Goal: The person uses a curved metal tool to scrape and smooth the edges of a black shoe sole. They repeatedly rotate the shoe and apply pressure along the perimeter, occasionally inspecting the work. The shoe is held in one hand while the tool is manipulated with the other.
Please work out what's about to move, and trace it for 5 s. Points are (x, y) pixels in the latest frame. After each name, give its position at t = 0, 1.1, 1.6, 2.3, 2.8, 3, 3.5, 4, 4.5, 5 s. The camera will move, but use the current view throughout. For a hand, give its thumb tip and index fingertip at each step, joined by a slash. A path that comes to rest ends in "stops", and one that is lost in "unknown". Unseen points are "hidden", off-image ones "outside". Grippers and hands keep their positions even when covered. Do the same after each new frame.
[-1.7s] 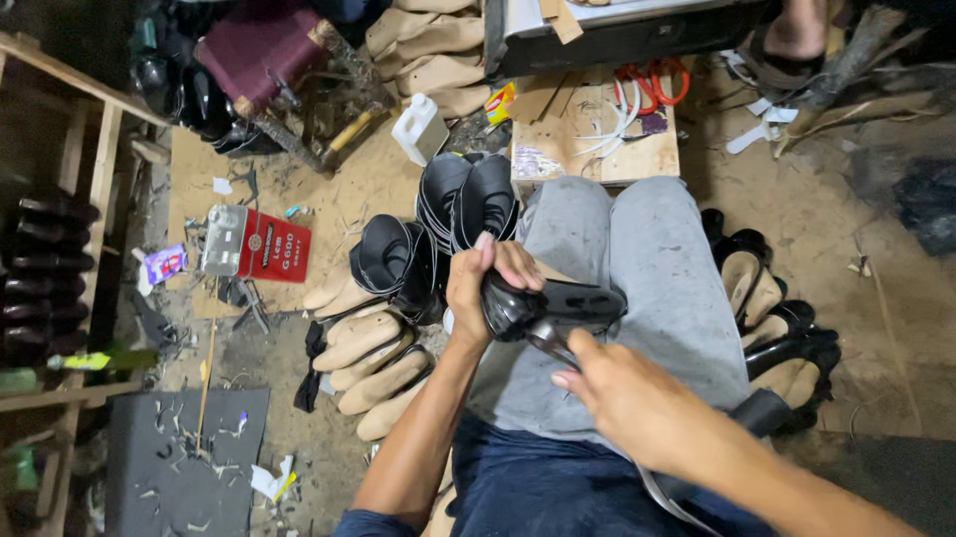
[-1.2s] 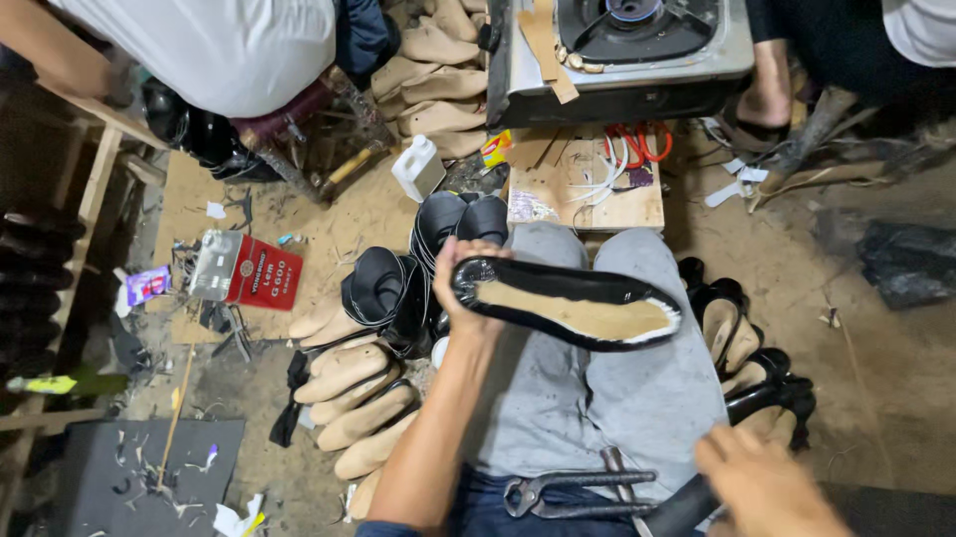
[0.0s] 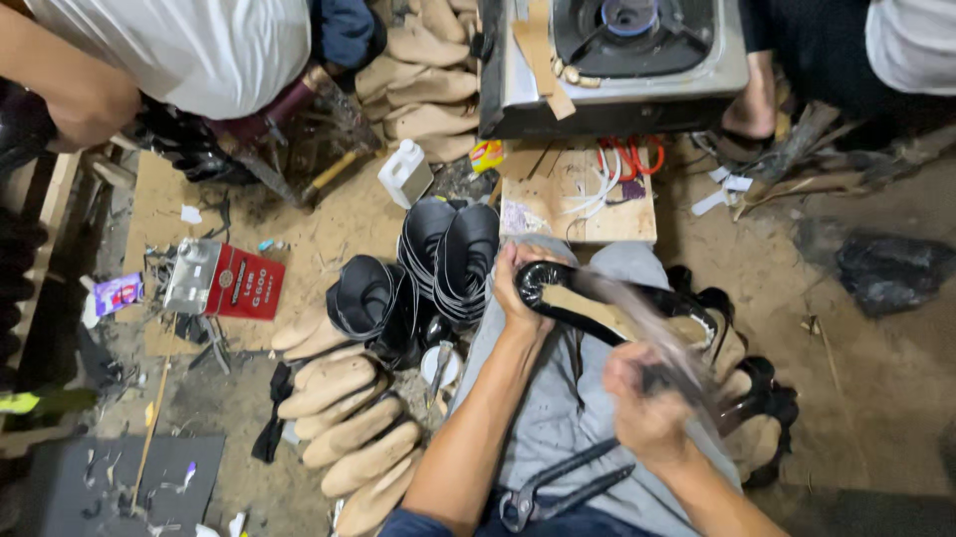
black shoe on a last: (612, 309) (624, 306) (620, 288) (609, 302) (616, 302) (583, 315) (589, 348) (588, 352) stops
curved metal hammer with black grip: (657, 365) (618, 375) (617, 322) (680, 321) (627, 332) (660, 358) (840, 490) (643, 352) (718, 387) (646, 334)
left hand: (506, 247)/(530, 265) (511, 244)/(541, 255) (512, 244)/(538, 247) (507, 242)/(534, 261) (506, 243)/(535, 252) (522, 206)/(535, 228) (606, 228)/(613, 256) (609, 223)/(618, 249) (613, 229)/(615, 254) (609, 232)/(614, 249)
right hand: (590, 347)/(603, 335) (588, 363)/(614, 336) (592, 335)/(610, 322) (623, 321)/(632, 314) (594, 346)/(603, 344) (619, 362)/(635, 346) (764, 434)/(713, 410) (634, 368)/(650, 360) (647, 371)/(662, 353) (627, 342)/(636, 327)

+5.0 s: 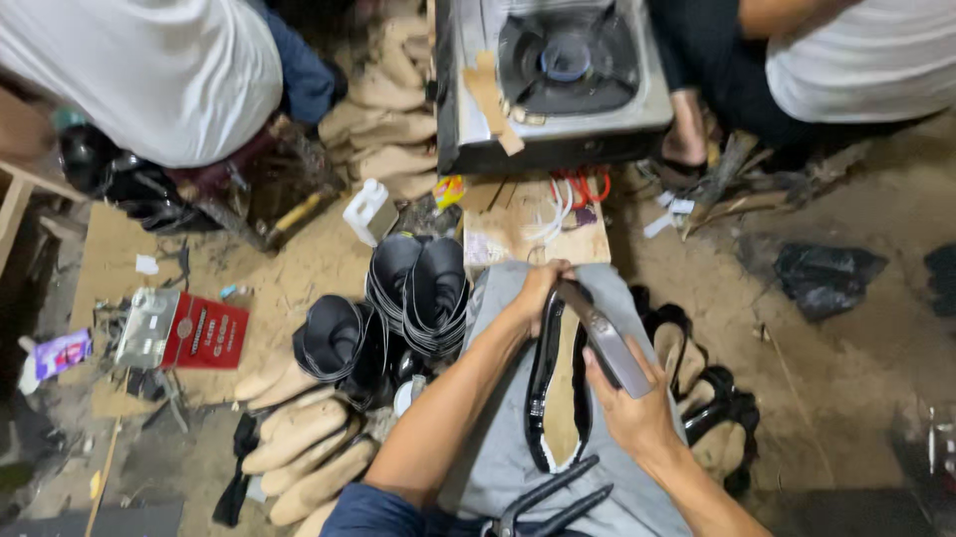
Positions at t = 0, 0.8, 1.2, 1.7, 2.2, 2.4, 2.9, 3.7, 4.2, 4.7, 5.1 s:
black shoe on a last: (560, 379) (562, 382) (581, 291) (586, 347) (584, 354) (583, 358) (583, 377) (577, 348) (612, 331) (619, 352) (612, 357)
curved metal hammer with black grip: (611, 349) (679, 406) (748, 402) (796, 487) (805, 453) (779, 441) (724, 373) (740, 379) (798, 445) (737, 390) (882, 338)
left hand: (569, 257)/(576, 273) (590, 346)/(561, 281) (601, 336)/(607, 258) (606, 395)/(570, 281) (608, 405)/(569, 285) (606, 407)/(568, 287) (602, 425)/(570, 297) (609, 396)/(564, 269) (640, 379)/(602, 250) (646, 402)/(621, 264) (638, 406)/(591, 270)
right hand: (594, 359)/(602, 344) (642, 414)/(652, 415) (693, 405)/(700, 403) (723, 464)/(735, 427) (715, 457)/(729, 425) (733, 442)/(726, 398) (708, 425)/(720, 398) (705, 413)/(713, 400) (772, 455)/(782, 384) (731, 415)/(774, 370) (794, 402)/(800, 364)

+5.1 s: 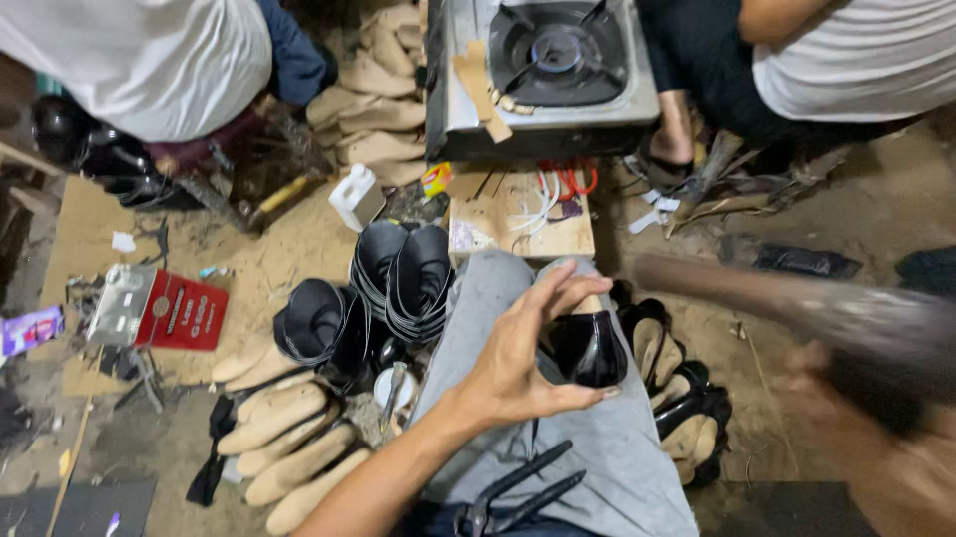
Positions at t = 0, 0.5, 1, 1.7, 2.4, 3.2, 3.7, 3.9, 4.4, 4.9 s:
black shoe on a last: (587, 345) (549, 332) (523, 313) (476, 321) (467, 312) (500, 305) (509, 332) (506, 336) (491, 318) (481, 275)
curved metal hammer with black grip: (836, 328) (761, 360) (660, 323) (704, 417) (560, 377) (672, 486) stops
left hand: (611, 393)/(570, 259) (565, 384)/(520, 254) (538, 358)/(505, 251) (389, 278)/(405, 286) (375, 271)/(396, 273) (523, 351)/(480, 302) (459, 330)/(513, 318) (455, 275)/(517, 262) (442, 271)/(451, 233) (483, 259)/(448, 226)
right hand: (757, 390)/(764, 356) (689, 391)/(690, 385) (641, 362)/(635, 368) (707, 417)/(688, 394) (544, 421)/(553, 405) (554, 379)/(580, 318) (503, 415)/(543, 318) (513, 432)/(544, 354) (518, 468)/(523, 425) (511, 524)/(511, 496)

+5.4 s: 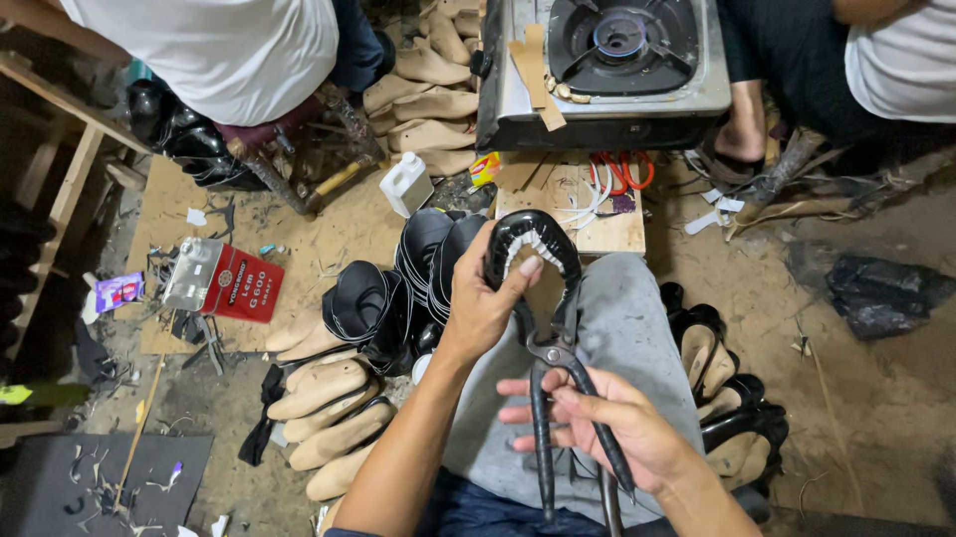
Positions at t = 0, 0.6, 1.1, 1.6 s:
black shoe on a last: (536, 276) (482, 245) (511, 267) (528, 290)
black-handled pincers: (568, 403) (561, 338) (598, 210) (598, 213)
left hand: (538, 261)/(531, 240) (464, 195)/(459, 184) (521, 248)/(500, 215) (513, 258)/(519, 243)
right hand: (570, 396)/(547, 391) (553, 342)/(558, 348) (591, 231)/(592, 207) (603, 338)/(598, 303)

